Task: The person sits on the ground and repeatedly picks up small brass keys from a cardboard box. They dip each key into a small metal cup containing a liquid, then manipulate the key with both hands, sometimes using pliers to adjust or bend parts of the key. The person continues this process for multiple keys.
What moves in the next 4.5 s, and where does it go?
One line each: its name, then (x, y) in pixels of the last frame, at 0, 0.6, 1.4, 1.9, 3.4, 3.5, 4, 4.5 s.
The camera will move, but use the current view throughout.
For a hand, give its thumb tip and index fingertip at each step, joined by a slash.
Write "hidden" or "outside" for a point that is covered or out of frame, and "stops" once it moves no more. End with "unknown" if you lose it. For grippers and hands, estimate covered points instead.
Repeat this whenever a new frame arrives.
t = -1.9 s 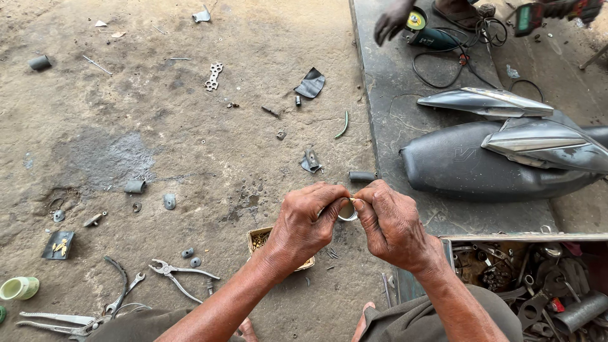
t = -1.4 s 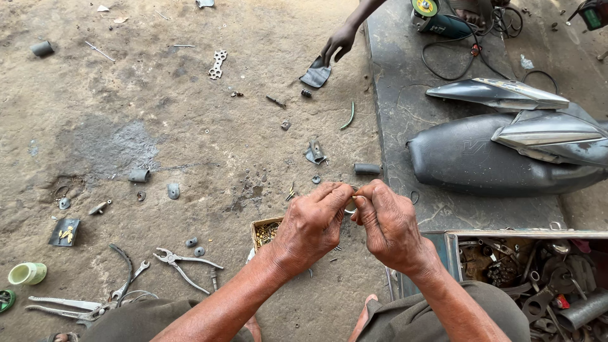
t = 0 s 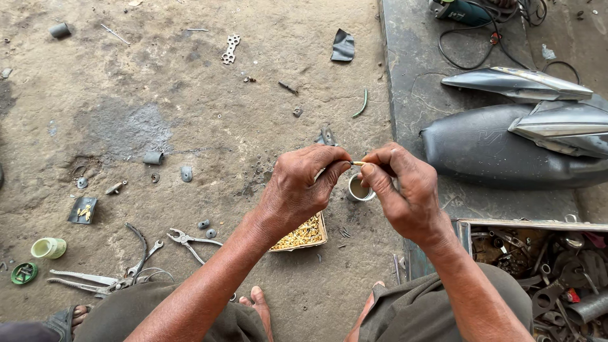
small brass key piece: (359, 163) (365, 173) (357, 189) (368, 166) (301, 109) (304, 113) (362, 124) (360, 171)
steel combination pliers: (190, 242) (190, 242) (190, 242) (190, 242) (199, 244) (197, 240) (358, 217) (467, 200)
left hand: (348, 168)/(347, 158) (357, 177)/(358, 166) (344, 199)/(355, 180) (357, 167)/(357, 161) (282, 114)/(286, 109) (287, 119)/(292, 114) (345, 124)/(349, 119) (345, 171)/(349, 164)
right hand: (366, 169)/(368, 165) (375, 171)/(374, 174) (368, 185)/(361, 195) (366, 168)/(373, 167) (206, 268)/(207, 255) (204, 269)/(204, 256) (364, 269)/(358, 250) (476, 221)/(483, 188)

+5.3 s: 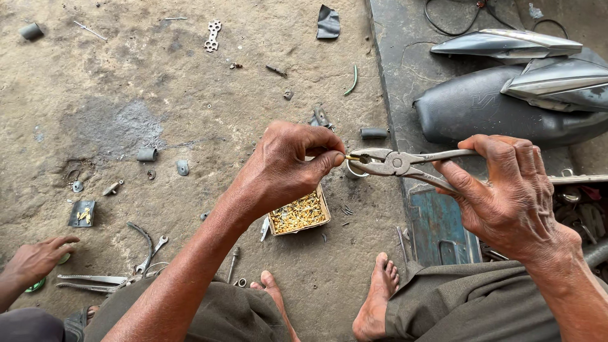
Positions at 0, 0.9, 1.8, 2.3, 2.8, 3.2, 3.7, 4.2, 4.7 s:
small brass key piece: (351, 158) (345, 193) (351, 185) (354, 181) (355, 182) (324, 163) (311, 164) (355, 156) (340, 149)
steel combination pliers: (409, 164) (396, 203) (379, 219) (386, 193) (383, 192) (355, 179) (354, 178) (327, 286) (317, 318)
left hand: (339, 159)/(343, 153) (326, 201)/(339, 186) (339, 258)/(350, 254) (317, 210)/(320, 213) (316, 181)/(321, 175) (323, 166)/(320, 162) (310, 167)/(305, 163) (349, 159)/(345, 153) (329, 153)/(328, 149)
right hand: (443, 191)/(439, 166) (446, 226)/(427, 210) (404, 245)/(411, 241) (410, 228)/(410, 227) (409, 229)/(403, 231) (377, 217)/(377, 213) (366, 220)/(366, 211) (335, 294)/(348, 290) (337, 324)/(332, 309)

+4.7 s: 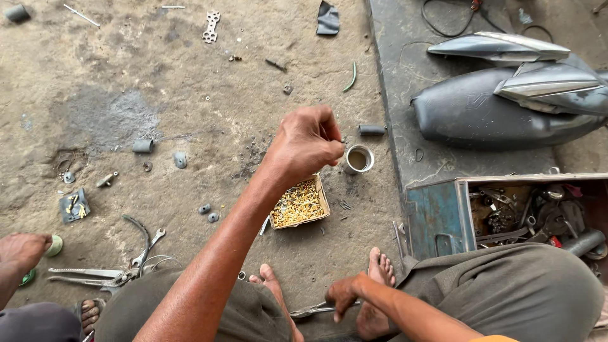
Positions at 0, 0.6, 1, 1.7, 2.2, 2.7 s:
small brass key piece: (343, 143) (332, 148) (342, 140) (343, 138) (344, 137) (342, 126)
left hand: (332, 147)/(332, 143) (328, 153)/(324, 149) (343, 141)/(339, 141) (354, 135)/(356, 131) (347, 141)/(351, 131) (333, 128)/(337, 118)
right hand: (332, 315)/(326, 302) (335, 156)/(326, 146) (349, 142)/(344, 137) (358, 136)/(359, 131) (380, 120)/(377, 121) (356, 173)/(351, 166)

